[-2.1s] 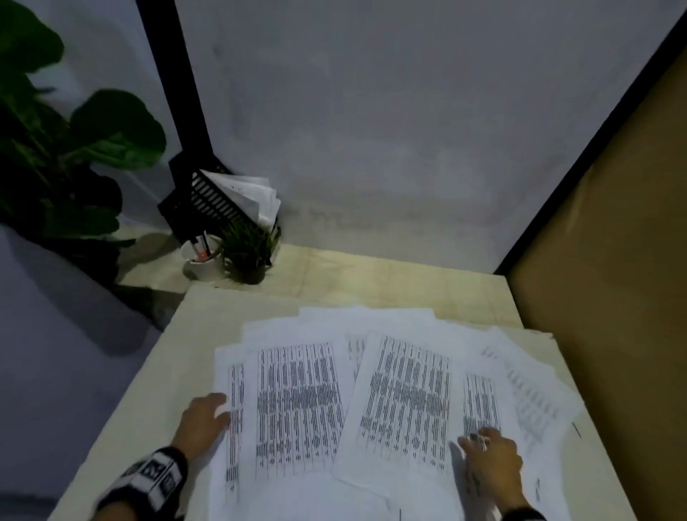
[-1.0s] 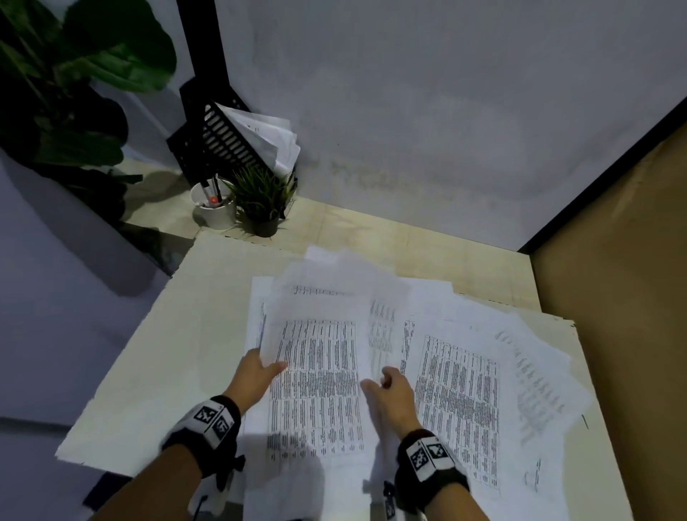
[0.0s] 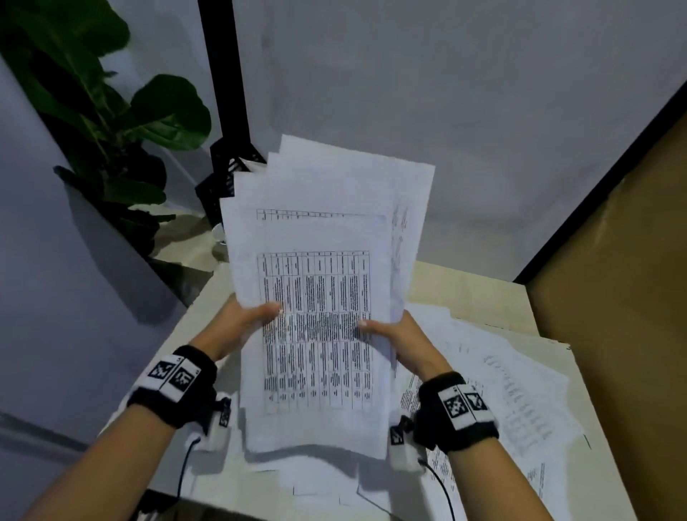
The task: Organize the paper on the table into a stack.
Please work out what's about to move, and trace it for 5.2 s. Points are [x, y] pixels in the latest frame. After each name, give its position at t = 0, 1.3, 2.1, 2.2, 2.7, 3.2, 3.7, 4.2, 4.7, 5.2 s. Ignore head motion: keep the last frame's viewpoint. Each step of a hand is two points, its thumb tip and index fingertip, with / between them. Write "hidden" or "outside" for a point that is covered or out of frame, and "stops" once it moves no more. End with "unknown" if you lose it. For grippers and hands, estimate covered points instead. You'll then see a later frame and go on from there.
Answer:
stack of printed white paper sheets: [320, 312] [356, 325] [326, 339] [323, 340] [322, 335] [405, 321] [400, 333] [404, 322] [406, 318] [404, 315]
left hand: [290, 303]/[282, 280] [314, 341]/[307, 354] [290, 360]/[286, 370] [286, 363]/[283, 384] [293, 355]/[282, 359] [333, 293]/[353, 314] [367, 319]/[365, 309] [376, 303]/[365, 281] [368, 272]/[379, 262] [377, 285]/[375, 265]
right hand: [357, 318]/[360, 307] [422, 364]/[439, 358] [473, 430]/[491, 433] [494, 428]/[517, 433] [549, 406]/[554, 395] [449, 355]/[458, 357] [429, 338]/[439, 330] [434, 314]/[447, 297] [454, 285]/[446, 285] [439, 295]/[443, 293]

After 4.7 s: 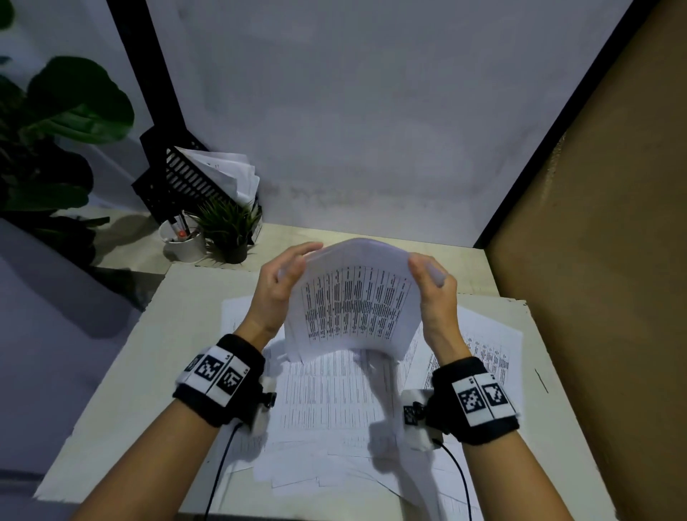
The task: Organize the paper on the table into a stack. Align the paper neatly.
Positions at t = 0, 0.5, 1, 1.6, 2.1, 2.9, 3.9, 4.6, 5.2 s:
stack of printed white paper sheets: [354, 301] [357, 296] [355, 324] [324, 327] [313, 332] [325, 330] [398, 283] [375, 325] [294, 343]
left hand: [310, 258]/[326, 246] [328, 269]/[325, 248] [328, 319]/[320, 294] [288, 341]/[274, 357] [277, 350]/[266, 367] [292, 349]/[279, 365] [357, 319]/[349, 296] [345, 300]/[341, 284] [264, 348]/[261, 361]
right hand: [402, 260]/[397, 260] [393, 271]/[396, 269] [384, 321]/[389, 308] [463, 385]/[501, 392] [484, 405]/[489, 411] [639, 335]/[630, 336] [428, 326]/[443, 322] [402, 318]/[408, 305] [439, 373]/[468, 378]

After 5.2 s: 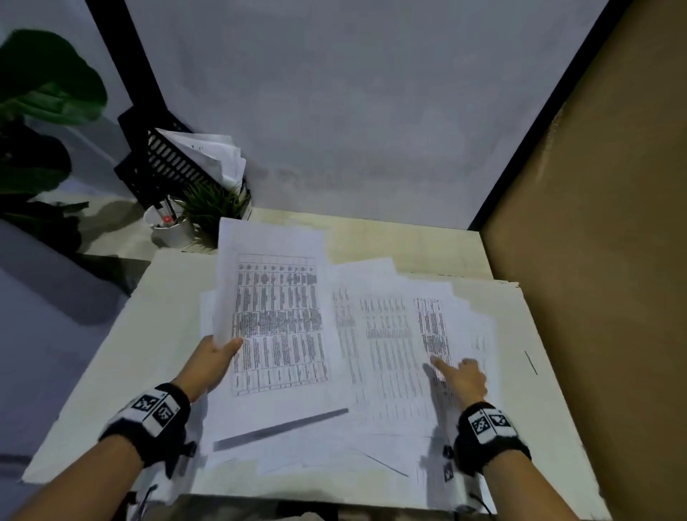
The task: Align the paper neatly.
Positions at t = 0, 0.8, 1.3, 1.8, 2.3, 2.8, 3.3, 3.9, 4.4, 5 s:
stack of printed white paper sheets: [277, 328] [251, 353] [233, 359] [233, 353] [319, 291] [323, 307] [319, 308] [286, 338] [284, 338] [312, 328]
left hand: [246, 333]/[244, 346] [217, 363]/[213, 363] [195, 372]/[192, 375] [197, 366]/[193, 371] [269, 300]/[283, 297] [283, 295]/[282, 278] [289, 315]/[283, 312] [247, 347]/[242, 361] [244, 348]/[249, 349] [285, 333]/[292, 330]
right hand: [426, 356]/[455, 360] [332, 391]/[365, 358] [392, 396]/[412, 387] [402, 365]/[407, 363] [371, 338]/[374, 325] [361, 318]/[366, 300] [353, 303]/[354, 301] [432, 379]/[481, 382] [458, 372]/[471, 365] [474, 338]/[472, 324]

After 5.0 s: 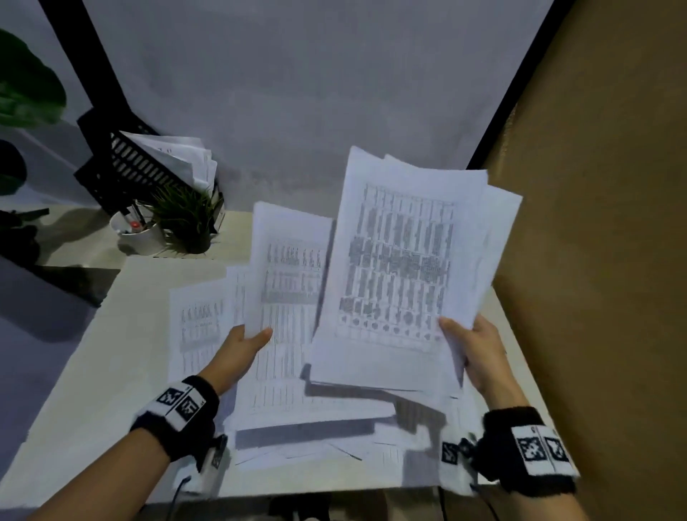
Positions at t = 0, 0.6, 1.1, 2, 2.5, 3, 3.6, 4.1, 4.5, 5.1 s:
stack of printed white paper sheets: [295, 322] [333, 265] [321, 309] [322, 301] [270, 325] [268, 340] [278, 338] [281, 338] [296, 300] [334, 286]
left hand: [268, 329]/[275, 326] [299, 292]/[288, 282] [277, 272]/[291, 250] [290, 308]/[285, 298] [236, 328]/[228, 347] [232, 345]/[230, 358] [242, 341]/[239, 350] [247, 340]/[242, 355] [296, 314]/[290, 322] [303, 288]/[294, 270]
right hand: [448, 319]/[446, 307] [374, 301]/[382, 290] [368, 264]/[371, 263] [353, 291]/[354, 293] [437, 361]/[481, 371] [409, 368]/[457, 366] [405, 375]/[427, 372] [510, 319]/[519, 318] [422, 315]/[422, 302] [365, 296]/[370, 276]

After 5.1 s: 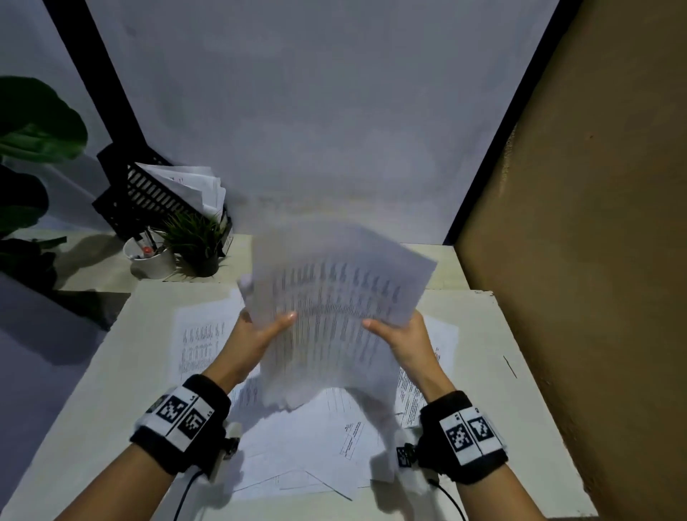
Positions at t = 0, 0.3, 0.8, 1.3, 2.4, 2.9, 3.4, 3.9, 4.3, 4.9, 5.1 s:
stack of printed white paper sheets: [333, 312] [333, 314] [333, 315] [324, 327] [347, 362] [359, 364] [361, 367] [374, 330] [292, 297] [288, 278] [279, 239]
left hand: [301, 314]/[293, 296] [293, 298]/[290, 281] [285, 251]/[304, 250] [290, 314]/[288, 309] [225, 382]/[220, 383] [169, 356]/[168, 360] [115, 315]/[117, 319] [85, 256]/[82, 250] [214, 307]/[213, 298] [255, 314]/[248, 297] [253, 309]/[248, 296]
right hand: [364, 321]/[370, 301] [367, 306]/[373, 293] [402, 257]/[397, 281] [355, 332]/[355, 321] [376, 351]/[379, 355] [389, 353]/[394, 357] [395, 355]/[400, 355] [402, 323]/[409, 324] [375, 303]/[369, 311] [357, 290]/[354, 295] [343, 293]/[356, 286]

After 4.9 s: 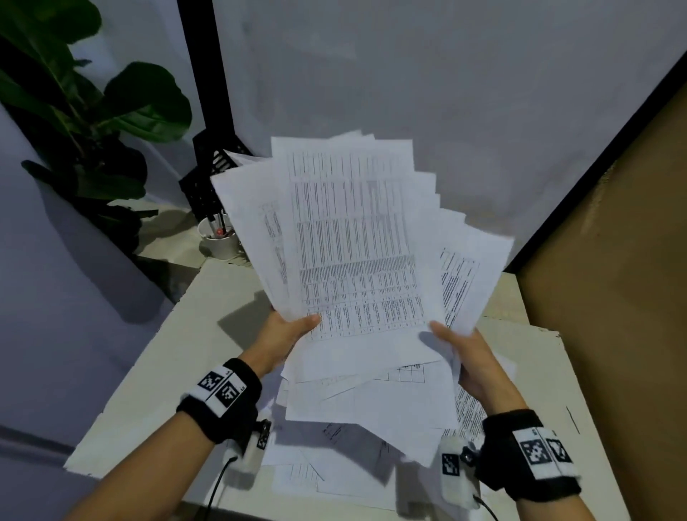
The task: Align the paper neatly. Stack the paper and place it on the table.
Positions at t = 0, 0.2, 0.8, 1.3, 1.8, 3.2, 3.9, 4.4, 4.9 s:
stack of printed white paper sheets: [363, 285] [361, 245] [364, 258] [380, 260] [371, 305] [357, 311] [353, 322] [350, 330] [354, 330]
left hand: [327, 315]/[318, 296] [330, 311]/[322, 296] [332, 299]/[326, 300] [343, 292]/[330, 269] [343, 298]/[336, 269] [301, 240]/[317, 260] [326, 289]/[319, 276] [325, 312]/[315, 290] [327, 324]/[315, 295]
right hand: [437, 311]/[423, 312] [418, 310]/[426, 304] [403, 328]/[409, 311] [402, 306]/[414, 275] [409, 312]/[415, 280] [441, 253]/[429, 273] [393, 299]/[401, 291] [389, 321]/[398, 303] [384, 323]/[388, 314]

